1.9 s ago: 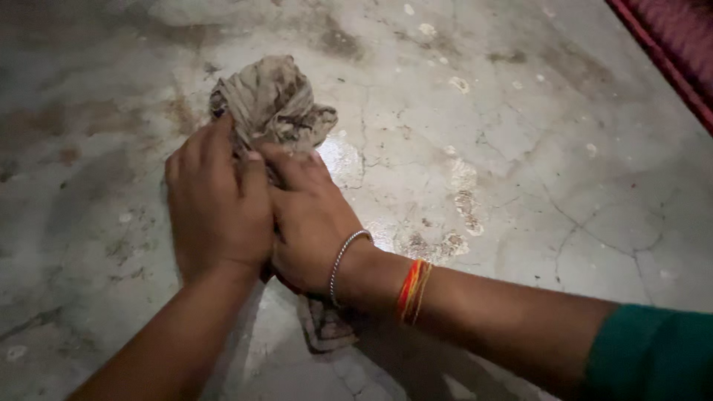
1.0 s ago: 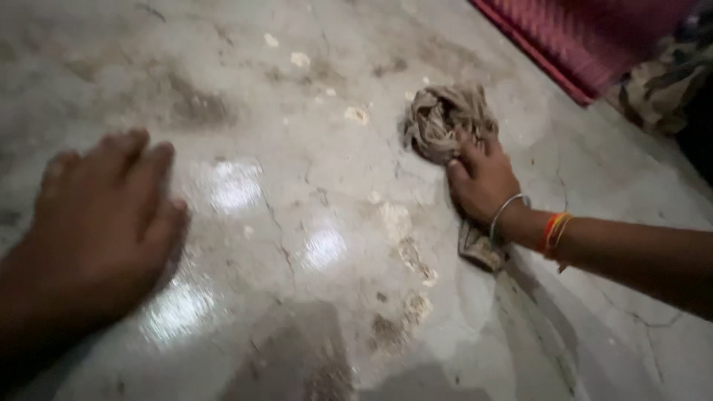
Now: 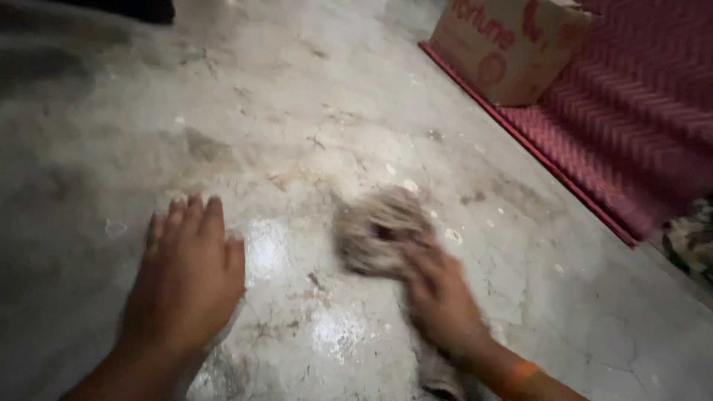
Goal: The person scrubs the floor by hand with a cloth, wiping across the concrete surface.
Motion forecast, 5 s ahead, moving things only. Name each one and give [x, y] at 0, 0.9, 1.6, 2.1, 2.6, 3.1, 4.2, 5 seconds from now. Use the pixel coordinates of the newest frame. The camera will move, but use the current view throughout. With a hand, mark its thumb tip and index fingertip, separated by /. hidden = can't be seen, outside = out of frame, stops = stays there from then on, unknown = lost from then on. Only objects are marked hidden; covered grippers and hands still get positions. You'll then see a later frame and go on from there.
crumpled gray-brown cloth: [385, 234] [269, 196] [506, 306] [263, 303] [571, 346] [267, 280] [338, 348] [540, 346]
left hand: [238, 243]/[219, 203] [239, 231]/[217, 190] [231, 254]/[207, 217] [221, 242]/[221, 224] [296, 330]/[279, 276] [244, 327]/[231, 274] [253, 329]/[248, 279] [259, 323]/[247, 279]
right hand: [412, 279]/[410, 250] [252, 261]/[244, 225] [467, 332]/[468, 306] outside/[225, 366] [560, 391]/[560, 359] outside/[228, 366] outside/[274, 392] [534, 397]/[534, 353]

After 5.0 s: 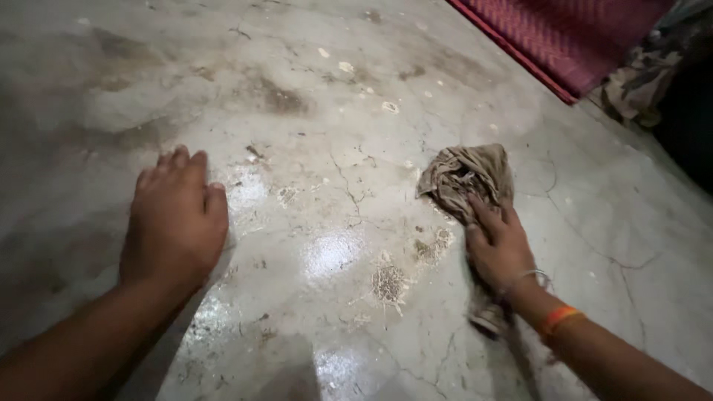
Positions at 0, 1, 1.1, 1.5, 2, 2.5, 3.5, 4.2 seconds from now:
crumpled gray-brown cloth: [468, 185] [407, 162] [468, 193] [395, 266] [115, 117] [418, 120] [289, 86] [437, 113]
left hand: [210, 185]/[191, 152] [212, 195]/[191, 156] [215, 195]/[192, 155] [193, 233]/[178, 183] [91, 196]/[64, 165] [127, 207]/[83, 170] [146, 208]/[127, 158] [317, 194]/[296, 156]
right hand: [463, 224]/[464, 192] [427, 206]/[423, 183] [477, 230]/[481, 208] [341, 321]/[337, 270] [154, 159]/[143, 132] [411, 152]/[416, 136] [312, 118]/[298, 89] [422, 161]/[421, 132]

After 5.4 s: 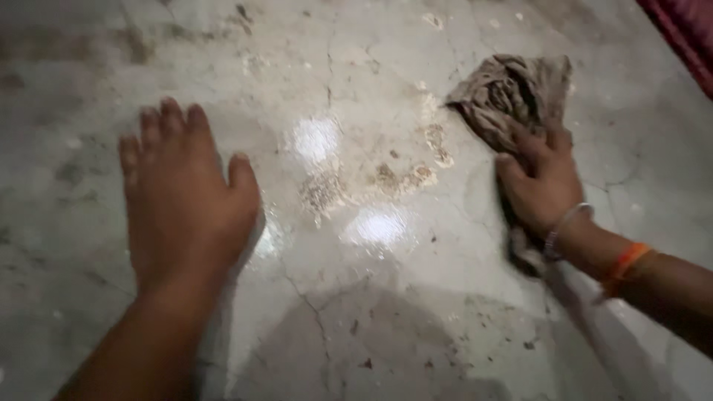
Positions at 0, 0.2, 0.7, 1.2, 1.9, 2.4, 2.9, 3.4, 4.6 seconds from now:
crumpled gray-brown cloth: [513, 102] [491, 138] [254, 138] [520, 142] [180, 170] [523, 174] [183, 214] [471, 146] [480, 103]
left hand: [238, 157]/[186, 105] [239, 152]/[190, 108] [189, 143]/[164, 92] [190, 253]/[153, 195] [92, 249]/[54, 184] [159, 247]/[127, 185] [124, 237]/[94, 184] [428, 150]/[405, 96] [471, 167]/[466, 124]
right hand: [500, 156]/[508, 124] [441, 197]/[458, 149] [273, 222]/[238, 173] [498, 212]/[508, 171] [273, 224]/[221, 182] [505, 247]/[516, 210] [191, 369]/[139, 329] [492, 204]/[481, 171] [497, 162]/[494, 129]

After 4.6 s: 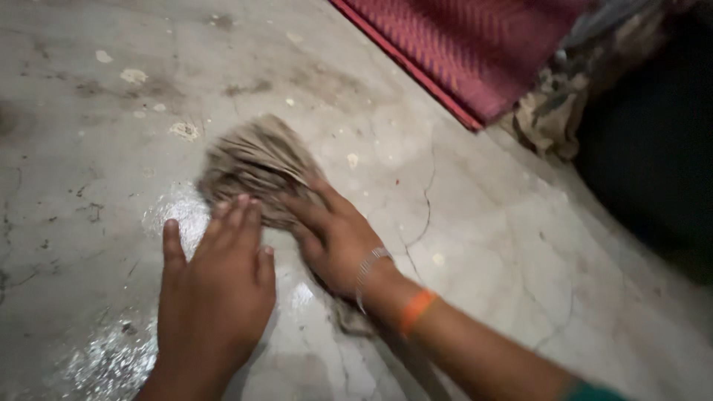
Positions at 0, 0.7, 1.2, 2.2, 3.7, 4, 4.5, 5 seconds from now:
crumpled gray-brown cloth: [260, 173] [285, 181] [446, 215] [242, 155] [238, 269] [247, 273] [116, 345] hidden
left hand: [266, 251]/[250, 201] [256, 222]/[224, 170] [251, 206]/[226, 162] [88, 266]/[61, 207] outside outside unknown
right hand: [300, 229]/[287, 194] [260, 232]/[251, 203] [479, 262]/[467, 244] [228, 233]/[216, 195] [292, 355]/[278, 296] [287, 387]/[272, 303] outside/[111, 398] unknown

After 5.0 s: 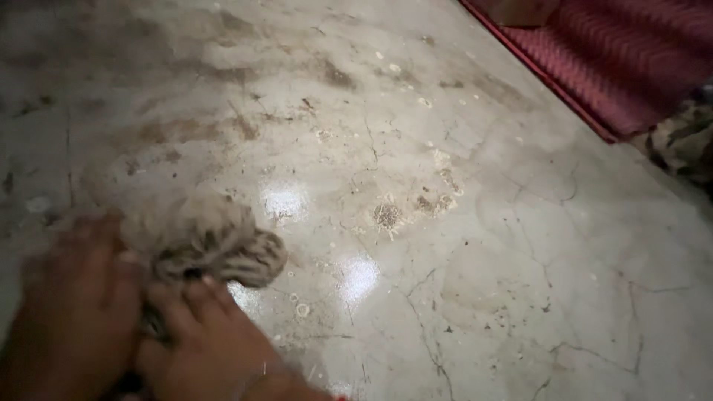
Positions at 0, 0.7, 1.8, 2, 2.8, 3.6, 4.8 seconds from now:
crumpled gray-brown cloth: [206, 247] [495, 240] [386, 170] [458, 196] [292, 168] [395, 198] [494, 223]
left hand: [127, 252]/[107, 216] [200, 258]/[189, 206] [224, 207]/[206, 151] [213, 203]/[193, 166] [217, 215]/[201, 173] [235, 203]/[209, 150] [323, 213]/[315, 168]
right hand: [146, 358]/[151, 302] [477, 290]/[491, 260] [410, 211]/[406, 187] [464, 231]/[466, 207] [257, 237]/[250, 191] [349, 246]/[369, 203] [486, 258]/[504, 235]

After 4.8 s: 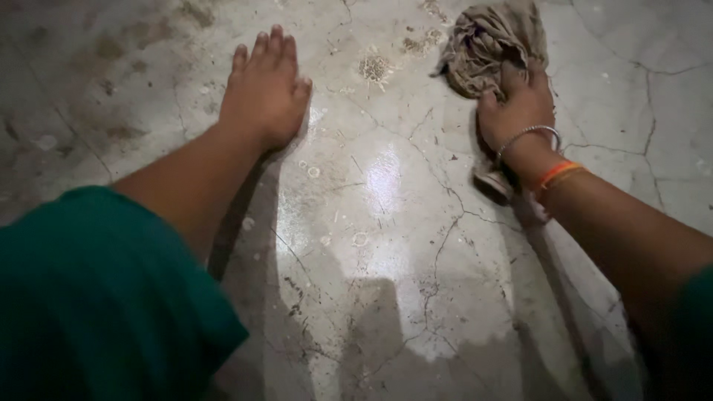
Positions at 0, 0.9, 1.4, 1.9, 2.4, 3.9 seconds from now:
crumpled gray-brown cloth: [494, 50] [459, 45] [446, 63] [244, 3] [467, 9] [97, 2]
left hand: [304, 76]/[285, 28] [292, 67]/[278, 22] [265, 35]/outside [190, 77]/[163, 30] [189, 84]/[169, 42] [126, 65]/[81, 36]
right hand: [487, 93]/[506, 63] [484, 85]/[484, 59] [382, 105]/[388, 79] [295, 29]/[291, 9] [423, 76]/[430, 15] [113, 69]/[93, 41]

